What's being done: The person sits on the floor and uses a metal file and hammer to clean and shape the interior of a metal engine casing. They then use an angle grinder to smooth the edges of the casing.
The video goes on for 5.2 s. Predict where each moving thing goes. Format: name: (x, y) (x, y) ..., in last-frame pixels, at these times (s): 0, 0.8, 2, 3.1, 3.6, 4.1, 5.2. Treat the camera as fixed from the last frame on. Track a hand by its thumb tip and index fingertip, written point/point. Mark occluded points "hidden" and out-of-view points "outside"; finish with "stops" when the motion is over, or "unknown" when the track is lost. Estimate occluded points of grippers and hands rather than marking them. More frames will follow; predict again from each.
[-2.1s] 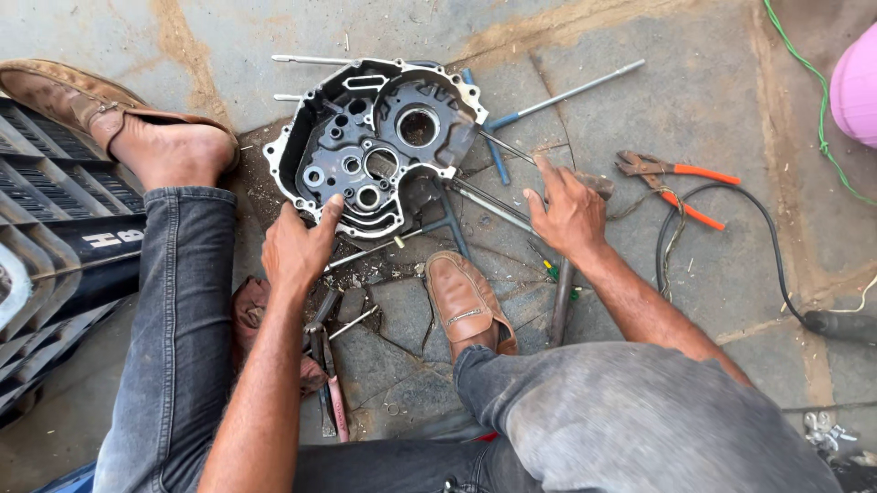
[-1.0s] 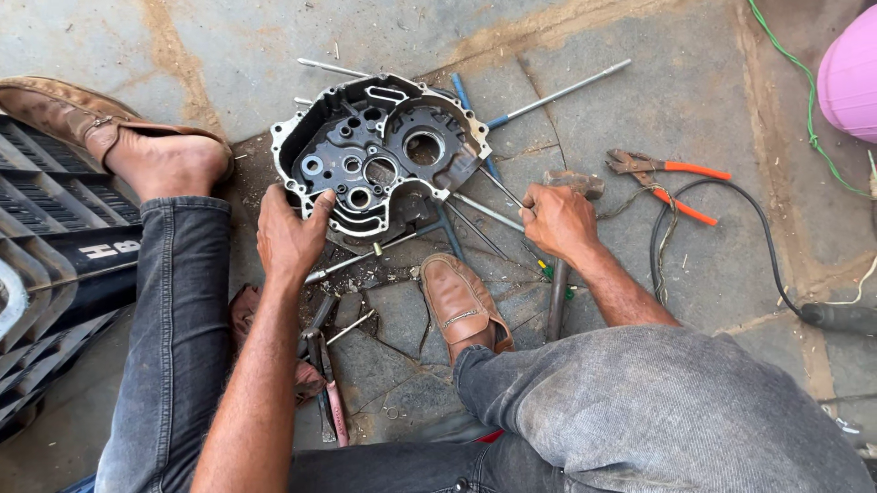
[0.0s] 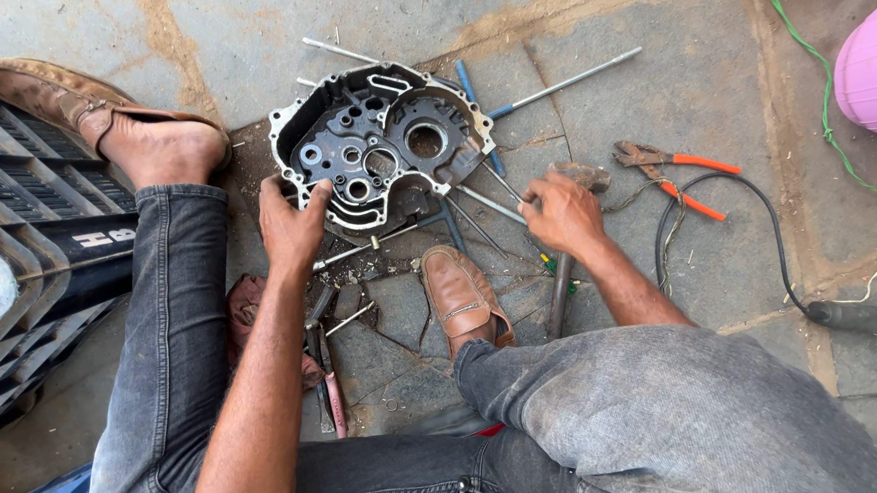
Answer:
metal engine casing: (380, 145) (352, 160) (354, 182) (353, 177) (359, 196) (364, 198) (365, 203)
reddish cloth rag: (248, 312) (248, 312) (248, 312) (248, 312) (248, 312) (248, 312) (241, 351)
left hand: (326, 184)/(287, 180) (314, 219)/(273, 205) (327, 237)/(268, 219) (320, 229)/(295, 237) (331, 251)/(305, 244) (343, 256)/(312, 248) (290, 332)/(278, 319)
right hand: (523, 208)/(529, 200) (485, 191)/(490, 198) (483, 186)/(488, 191) (485, 184)/(486, 189) (491, 179)/(494, 189) (493, 186)/(494, 190) (561, 215)/(576, 197)

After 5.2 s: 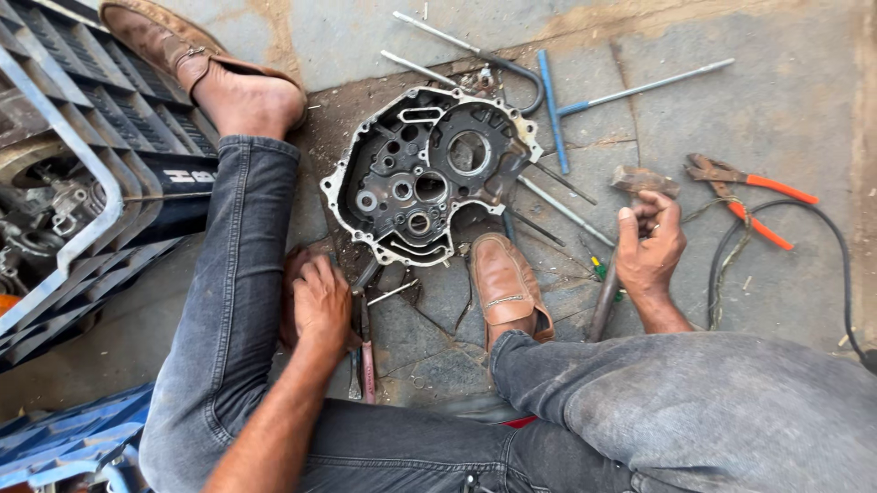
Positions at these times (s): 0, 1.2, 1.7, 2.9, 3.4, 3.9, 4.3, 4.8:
metal engine casing: (428, 171) (428, 171) (428, 165) (419, 133) (422, 144) (436, 124) stops
reddish cloth rag: (296, 290) (364, 300) (392, 295) stops
left hand: (335, 284)/(325, 270) (436, 330)/(414, 335) (417, 258)/(393, 239) (355, 197)/(349, 204) (385, 221)/(384, 232) (360, 170)/(351, 185) (359, 166)/(346, 178) (353, 151)/(329, 149)
right hand: (624, 212)/(643, 196) (515, 259)/(523, 262) (540, 219)/(538, 222) (513, 236)/(520, 242) (556, 196)/(551, 195) (519, 228)/(525, 236) (495, 239)/(507, 243) (472, 259)/(469, 259)

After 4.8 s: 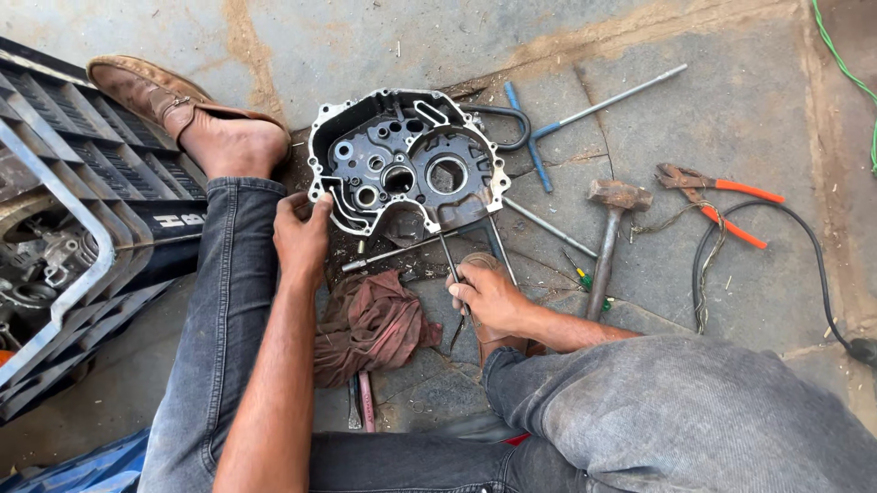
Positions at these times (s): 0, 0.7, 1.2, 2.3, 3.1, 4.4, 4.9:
metal engine casing: (404, 162) (408, 173) (408, 173) (408, 173) (425, 167) (403, 194) (403, 207)
reddish cloth rag: (370, 326) (350, 336) (350, 351) (380, 336) (394, 366) stops
left hand: (327, 194)/(305, 193) (400, 311)/(395, 307) (429, 276)/(412, 267) (439, 361)/(411, 344) (327, 178)/(308, 198) (319, 232)/(320, 246) (320, 245)/(322, 254)
right hand: (451, 287)/(449, 288) (637, 258)/(604, 208) outside/(801, 252) (566, 310)/(544, 265) (494, 255)/(501, 240) (490, 247)/(505, 246) (490, 258)/(501, 264)

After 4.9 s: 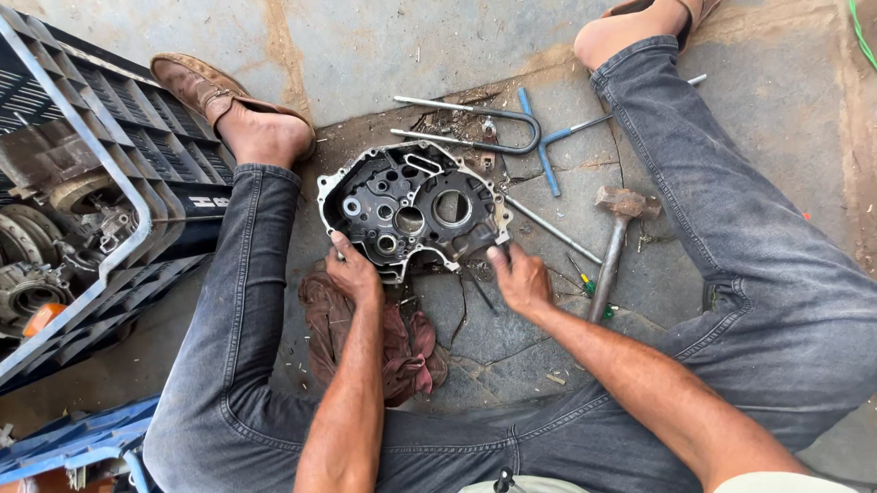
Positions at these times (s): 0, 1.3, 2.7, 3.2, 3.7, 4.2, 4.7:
reddish cloth rag: (389, 345) (389, 345) (389, 357) (404, 351) (424, 370) stops
steel chisel: hidden hidden hidden hidden hidden (361, 368) (348, 316)
left hand: (339, 238)/(343, 249) (327, 258)/(333, 266) (349, 320)/(341, 317) (374, 310)/(355, 316) (375, 329)/(358, 324) (375, 344)/(355, 345) (361, 324)/(339, 314)
right hand: (492, 260)/(504, 268) (525, 225)/(533, 221) (545, 217)/(554, 208) (540, 217)/(551, 207) (540, 217)/(552, 207) (537, 213)/(549, 203) (519, 250)/(525, 252)

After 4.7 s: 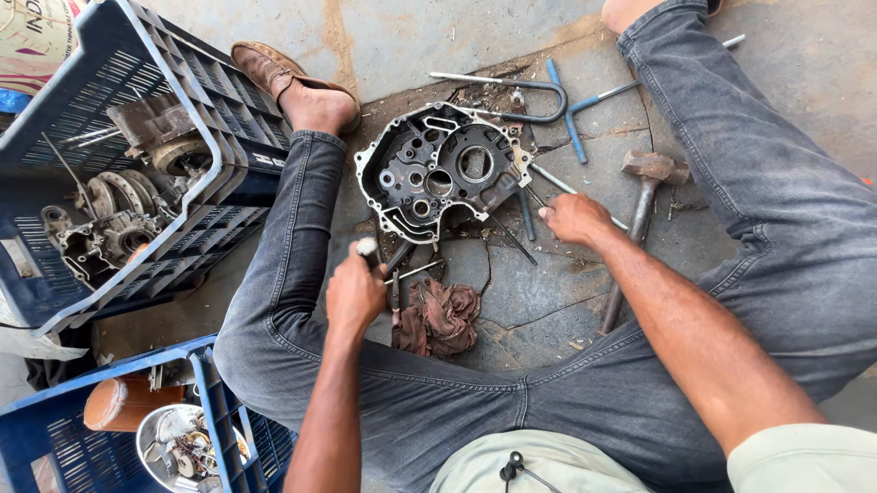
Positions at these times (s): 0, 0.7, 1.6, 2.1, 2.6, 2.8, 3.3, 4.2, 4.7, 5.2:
metal engine casing: (440, 168) (438, 170) (439, 177) (432, 177) (427, 157) (425, 158) (432, 149) (445, 142) (450, 151) (446, 152)
steel chisel: (370, 260) (448, 192) (483, 202) (422, 197) (407, 189) (411, 181) (424, 186) (420, 196) (425, 206) (440, 210)
left hand: (381, 268)/(363, 259) (472, 193)/(468, 177) (518, 188)/(508, 206) (450, 175)/(457, 198) (431, 159)/(439, 188) (437, 158)/(445, 175) (450, 160)/(451, 187) (448, 165)/(454, 193) (455, 177)/(455, 205) (474, 179)/(470, 206)
right hand: (542, 212)/(550, 217) (544, 207)/(551, 211) (541, 235)/(547, 237) (519, 211)/(521, 222) (512, 205)/(510, 223) (506, 205)/(503, 222) (511, 203)/(507, 219) (514, 210)/(508, 224) (515, 220)/(509, 235) (511, 222)/(506, 238)

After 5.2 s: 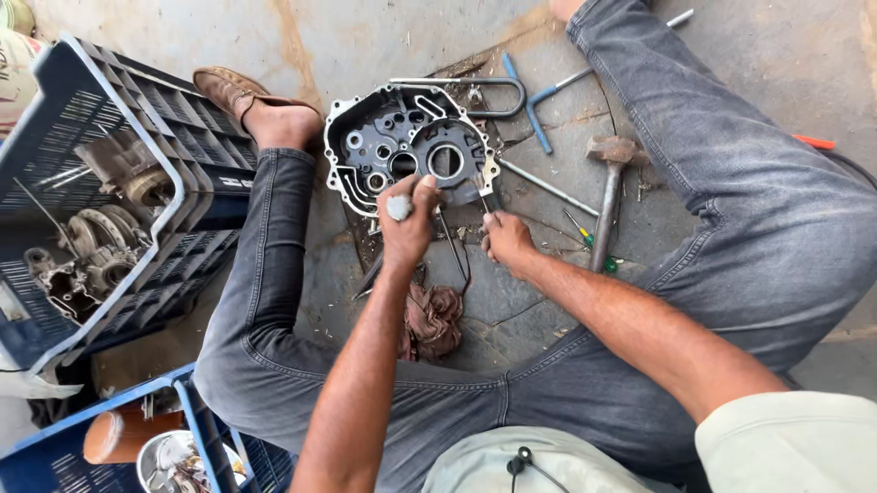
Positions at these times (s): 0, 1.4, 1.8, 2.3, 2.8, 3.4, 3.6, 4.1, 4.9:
steel chisel: (401, 208) (483, 187) (480, 180) (460, 182) (450, 182) (453, 178) (455, 175) (455, 187) (462, 236)
metal-handled hammer: (610, 200) (610, 204) (602, 181) (575, 205) (534, 219) (534, 212) (590, 206) (527, 204) (586, 184)
left hand: (431, 173)/(432, 200) (524, 156)/(510, 185) (521, 151)/(500, 177) (491, 167)/(477, 167) (486, 166)/(464, 166) (481, 161)/(465, 164) (482, 161)/(466, 163) (490, 174)/(467, 177) (488, 223)/(478, 231)
right hand: (486, 212)/(483, 228) (596, 199)/(634, 189) (597, 155)/(601, 161) (570, 234)/(577, 192) (544, 250)/(557, 182) (549, 235)/(551, 212) (622, 244)/(627, 202) (555, 219)/(548, 200) (574, 178)/(578, 180)

